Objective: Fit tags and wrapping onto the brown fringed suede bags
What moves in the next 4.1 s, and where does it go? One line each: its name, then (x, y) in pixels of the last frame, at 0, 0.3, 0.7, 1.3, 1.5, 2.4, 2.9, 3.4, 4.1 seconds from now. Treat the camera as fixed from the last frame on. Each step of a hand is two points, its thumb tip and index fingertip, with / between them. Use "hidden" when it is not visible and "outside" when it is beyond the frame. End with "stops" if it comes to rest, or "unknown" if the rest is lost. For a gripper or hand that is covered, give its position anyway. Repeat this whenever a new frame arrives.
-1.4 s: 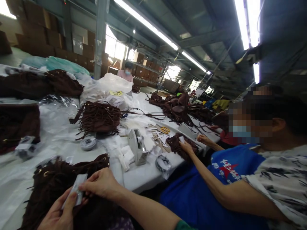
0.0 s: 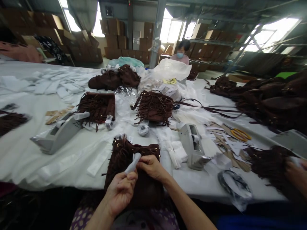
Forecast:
white wrapping sleeve: (133, 164) (134, 166) (138, 166) (135, 156) (133, 157) (125, 162) (125, 162) (125, 162) hidden
left hand: (133, 173)/(132, 168) (136, 176)/(140, 169) (146, 174)/(146, 171) (165, 147)/(158, 146) (189, 145)/(183, 151) (209, 147)/(206, 149) (202, 150)/(200, 154) (199, 151)/(199, 155) (199, 151)/(198, 156)
right hand: (138, 163)/(136, 168) (142, 162)/(138, 163) (141, 165)/(141, 172) (217, 164)/(216, 157) (209, 166)/(207, 157) (208, 166)/(207, 157) (211, 163)/(207, 158) (213, 168)/(212, 162) (210, 168)/(209, 163)

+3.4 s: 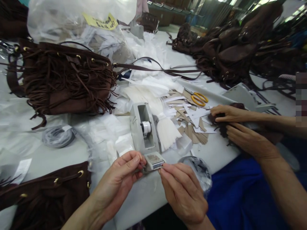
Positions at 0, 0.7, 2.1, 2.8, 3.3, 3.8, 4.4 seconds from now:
left hand: (141, 155)/(143, 160) (140, 154)/(141, 161) (139, 155)/(142, 162) (139, 157)/(141, 162) (140, 157)/(141, 165) stops
right hand: (164, 173)/(160, 171) (160, 174)/(157, 170) (164, 167)/(159, 173) (164, 166)/(163, 177) (162, 168)/(157, 173) (161, 166)/(160, 175) (171, 170)/(166, 168)

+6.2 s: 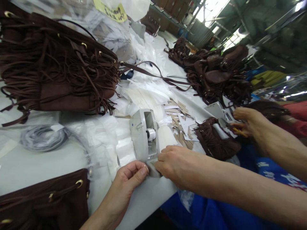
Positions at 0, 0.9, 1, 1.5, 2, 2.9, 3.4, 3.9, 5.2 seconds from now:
strip of clear tape: hidden (146, 165) (146, 165) (147, 167) (147, 167) (148, 172) stops
left hand: (148, 167)/(146, 175) (147, 166)/(147, 174) (147, 166)/(148, 174) (146, 167)/(146, 174) (147, 168)/(147, 174) (145, 170)/(146, 174) (146, 168)/(145, 168) stops

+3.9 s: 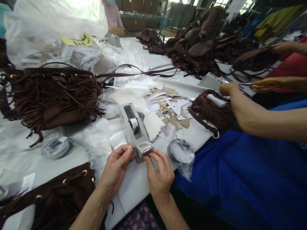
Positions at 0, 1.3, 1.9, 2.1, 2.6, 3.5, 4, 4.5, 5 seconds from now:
right hand: (149, 156)/(149, 154) (150, 156)/(146, 148) (146, 153)/(147, 155) (146, 153)/(147, 155) (148, 156)/(149, 159) (163, 174)/(164, 176) (169, 178)/(167, 188) (146, 151)/(150, 146) (151, 156)/(149, 135)

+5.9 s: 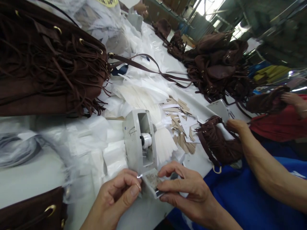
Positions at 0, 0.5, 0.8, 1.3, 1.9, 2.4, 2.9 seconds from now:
strip of clear tape: (140, 178) (139, 179) (139, 180) (137, 180) (138, 183) (147, 191) (153, 198)
left hand: (138, 185)/(138, 192) (138, 184)/(139, 193) (137, 185)/(139, 193) (136, 181)/(138, 192) (137, 183)/(140, 191) (141, 191)/(146, 188) (149, 204)/(157, 186)
right hand: (162, 195)/(156, 190) (164, 179)/(157, 183) (159, 182)/(160, 195) (159, 179)/(161, 185) (164, 173)/(159, 174) (150, 205)/(144, 187) (154, 208)/(166, 221)

